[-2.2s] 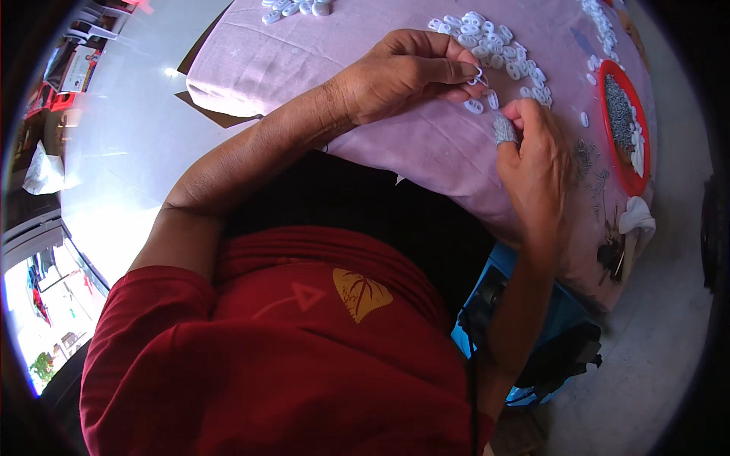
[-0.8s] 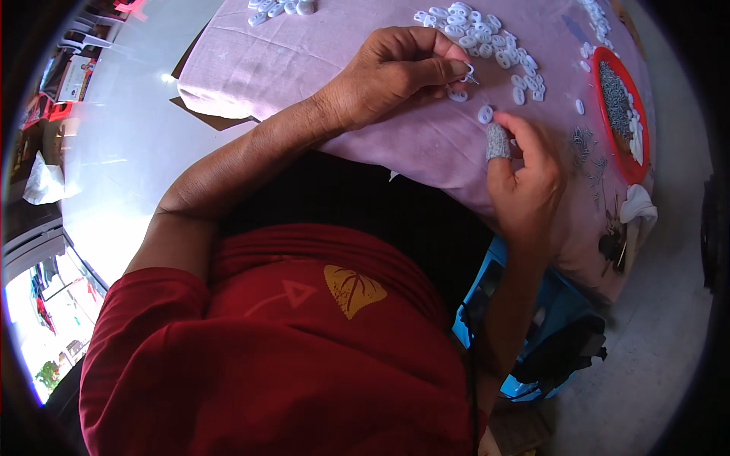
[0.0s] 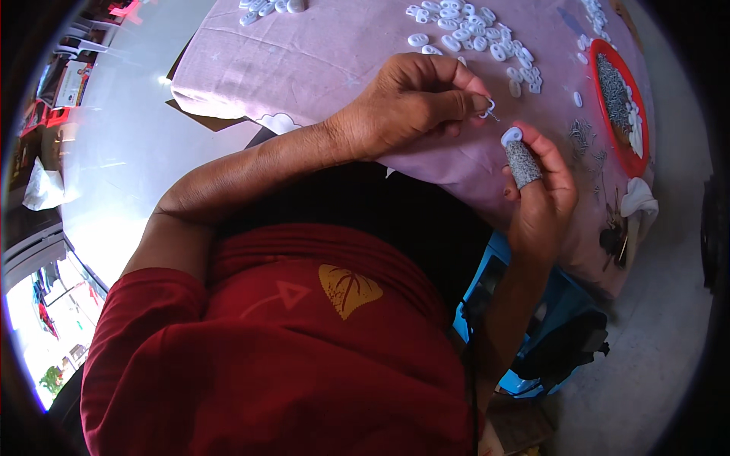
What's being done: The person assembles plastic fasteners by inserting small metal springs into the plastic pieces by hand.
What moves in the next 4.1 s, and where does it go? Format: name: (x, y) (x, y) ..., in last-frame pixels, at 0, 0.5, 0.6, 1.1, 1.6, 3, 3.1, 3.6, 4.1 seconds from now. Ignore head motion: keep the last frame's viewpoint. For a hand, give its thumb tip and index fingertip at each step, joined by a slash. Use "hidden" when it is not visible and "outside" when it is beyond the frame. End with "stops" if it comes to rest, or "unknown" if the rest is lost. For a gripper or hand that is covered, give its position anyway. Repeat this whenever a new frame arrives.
white oval plastic fastener shell: (511, 136) (517, 148) (512, 151) (515, 147) (517, 143) (512, 146) (513, 146) (515, 150) (520, 145)
white two-hole plastic insert: (487, 108) (493, 124) (495, 128) (498, 133) (499, 131) (502, 137) (503, 137) (501, 136) hidden
small metal spring: (495, 117) (501, 134) (503, 137) (506, 139) (507, 137) hidden hidden hidden hidden
left hand: (475, 104)/(484, 104) (483, 119)/(492, 120) (485, 121)/(493, 125) (488, 129)/(494, 130) (494, 127)/(498, 128) (494, 136)/(503, 138) (495, 136)/(504, 139) (494, 131)/(501, 132) (506, 126)/(517, 116)
right hand: (516, 150)/(519, 127) (524, 169)/(524, 146) (523, 171)/(524, 147) (517, 167)/(525, 140) (519, 165)/(530, 137) (515, 173)/(525, 139) (515, 171)/(526, 139) (521, 169)/(529, 141) (529, 164)/(533, 132)

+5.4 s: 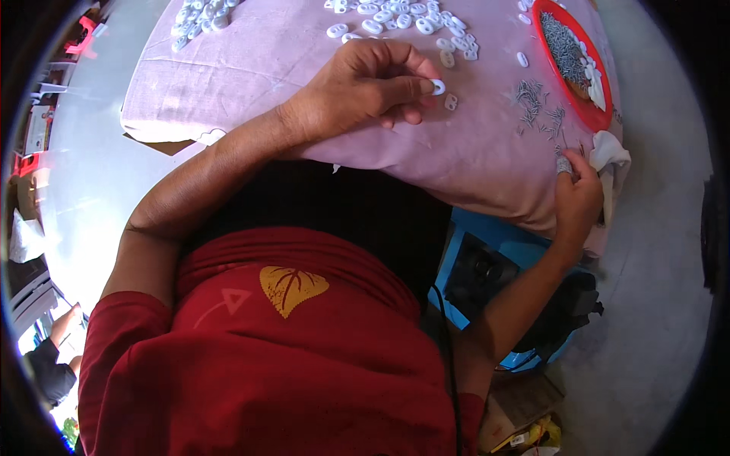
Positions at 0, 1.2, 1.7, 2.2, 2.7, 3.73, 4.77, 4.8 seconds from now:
white oval plastic fastener shell: (437, 87) (455, 62) (463, 92) (474, 103) (483, 102) (491, 88) (490, 80) (491, 77)
wooden toothpick: (565, 139) (528, 131) (526, 119) (527, 107) (530, 111) (548, 118) hidden hidden
left hand: (427, 85)/(437, 85) (446, 60)/(453, 62) (457, 89)/(463, 88) (465, 98)/(472, 100) (477, 97)/(480, 100) (486, 84)/(487, 84) (486, 95)/(489, 86) (487, 97)/(491, 89)
right hand: (570, 168)/(572, 148) (548, 150)/(544, 134) (514, 146)/(516, 130) (507, 116)/(513, 102) (513, 121)/(513, 105) (537, 130)/(537, 124) (509, 141)/(509, 124) (506, 142)/(506, 125)

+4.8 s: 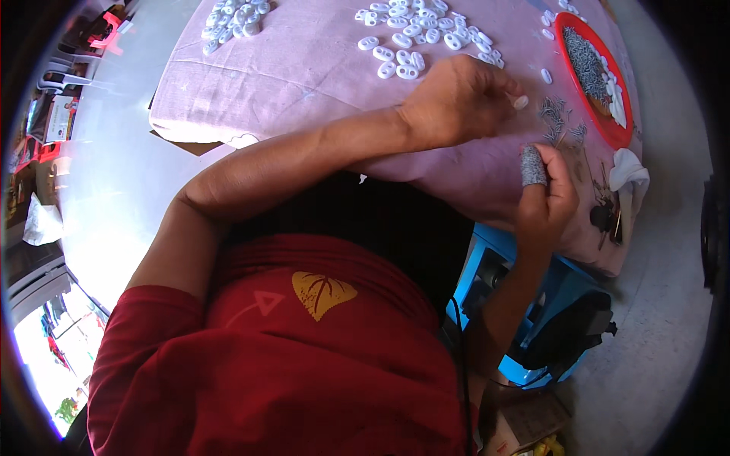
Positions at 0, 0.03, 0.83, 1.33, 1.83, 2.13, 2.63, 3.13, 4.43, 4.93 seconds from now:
white two-hole plastic insert: hidden hidden (459, 90) (456, 77) (474, 99) (480, 116) (486, 134) (479, 139) (458, 132) (458, 131)
small metal spring: hidden hidden hidden hidden hidden (491, 128) (492, 141) (482, 143) (461, 131) (465, 130)
left hand: (516, 117)/(519, 108) (517, 120)/(521, 111) (532, 349)/(553, 337) (459, 88)/(467, 79) (468, 94)/(478, 86) (472, 116)/(485, 109) (477, 135)/(494, 126) (470, 141)/(486, 134) (451, 129)/(465, 125) (454, 123)/(467, 120)
right hand: (535, 164)/(537, 147) (532, 164)/(534, 147) (527, 155)/(525, 150) (498, 132)/(496, 118) (504, 143)/(502, 125) (505, 151)/(503, 132) (504, 160)/(503, 141) (498, 164)/(496, 143) (470, 147)/(472, 134) (479, 146)/(481, 129)

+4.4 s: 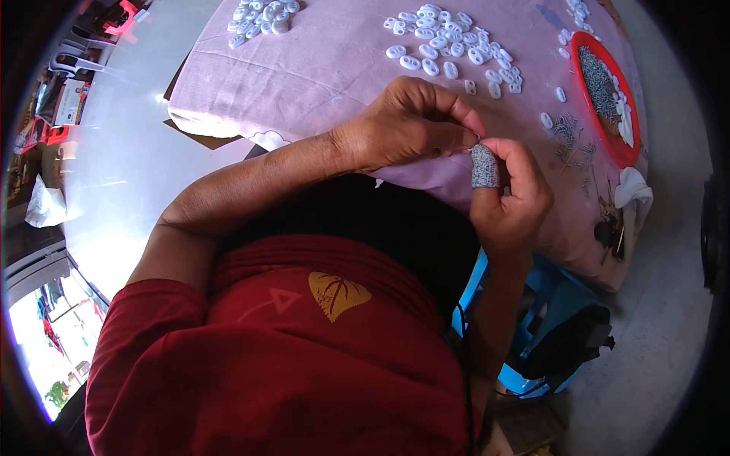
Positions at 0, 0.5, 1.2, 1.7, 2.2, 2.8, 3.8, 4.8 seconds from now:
white oval plastic fastener shell: (546, 120) (546, 120) (538, 121) (533, 121) (503, 150) (496, 136) (486, 130) (487, 121)
white two-hole plastic insert: (474, 142) (475, 142) (474, 134) (476, 133) (485, 131) (478, 124) (486, 123) (504, 153)
small metal spring: (479, 142) (483, 142) (483, 135) (485, 134) (494, 132) (487, 120) (494, 125) (502, 141)
left hand: (470, 139)/(483, 136) (473, 134)/(485, 132) (470, 130)/(482, 125) (471, 127)/(483, 123) (476, 125)/(490, 119) (468, 115)/(482, 110) stops
right hand: (487, 158)/(490, 145) (495, 158)/(498, 141) (543, 133)/(545, 117) (541, 133)/(543, 121) (513, 161)/(512, 138) (510, 159)/(509, 130) (486, 148)/(497, 133) (509, 172)/(521, 155)

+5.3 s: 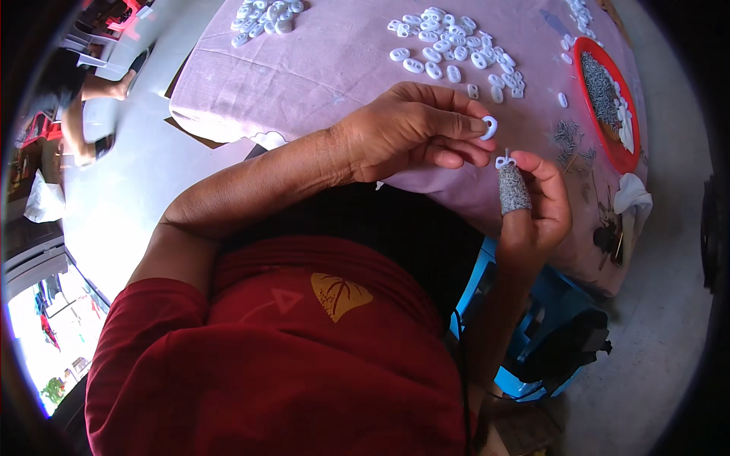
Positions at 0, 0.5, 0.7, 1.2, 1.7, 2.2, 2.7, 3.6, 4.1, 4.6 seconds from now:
white oval plastic fastener shell: (488, 128) (493, 136) (492, 138) (490, 138) (490, 142) (493, 146) (494, 153) (486, 169) (483, 172) (480, 178)
white two-hole plastic insert: (504, 163) (499, 162) (494, 161) (492, 161) (488, 159) (486, 156) (488, 163) (475, 173) (473, 175) (471, 178)
small metal spring: (506, 153) (498, 151) (493, 151) (491, 151) (490, 150) hidden hidden hidden hidden hidden
left hand: (476, 124)/(488, 121) (478, 129)/(492, 126) (477, 132)/(491, 126) (478, 133)/(490, 127) (479, 140)/(491, 133) (478, 142)/(490, 137) (482, 147)/(489, 143) (488, 158)/(468, 172) (484, 162)/(458, 171) (478, 168)/(468, 171)
right hand: (510, 181)/(520, 157) (507, 180)/(514, 154) (502, 177)/(509, 154) (500, 177)/(508, 154) (495, 172)/(506, 150) (494, 172)/(505, 152) (490, 178)/(505, 150) (477, 184)/(491, 143) (477, 179)/(489, 149) (484, 179)/(495, 174)

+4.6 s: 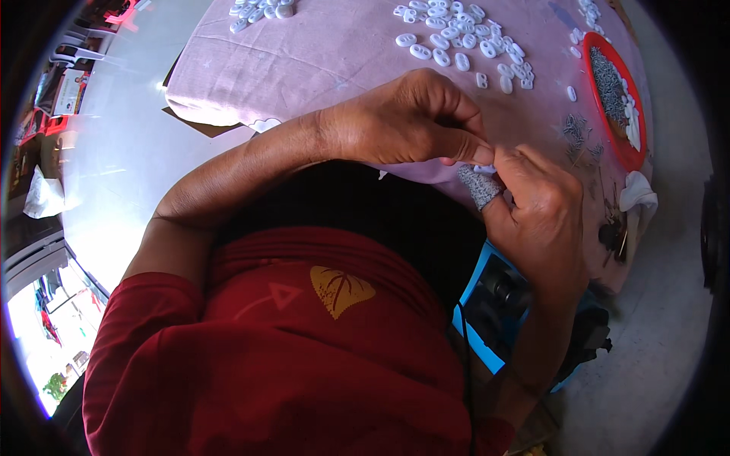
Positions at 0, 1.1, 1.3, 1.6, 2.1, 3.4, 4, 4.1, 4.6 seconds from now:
white oval plastic fastener shell: (489, 169) (499, 153) (497, 154) (502, 151) (486, 149) hidden hidden hidden hidden
white two-hole plastic insert: (480, 169) (487, 156) (487, 155) (492, 152) hidden hidden hidden hidden hidden
left hand: (488, 159)/(477, 162) (489, 142)/(482, 152) (487, 142)/(480, 153) (488, 140)/(486, 150) (473, 136)/(470, 147) (494, 82)/(495, 71) (476, 62)/(484, 46) (479, 71)/(490, 54) (467, 70)/(470, 58)
right hand: (494, 171)/(505, 166) (498, 167)/(502, 126) (502, 169)/(502, 129) (498, 161)/(507, 128) (477, 154)/(491, 123) (498, 142)/(500, 127) (577, 151)/(579, 131) (567, 149)/(568, 128) (559, 164)/(558, 142)

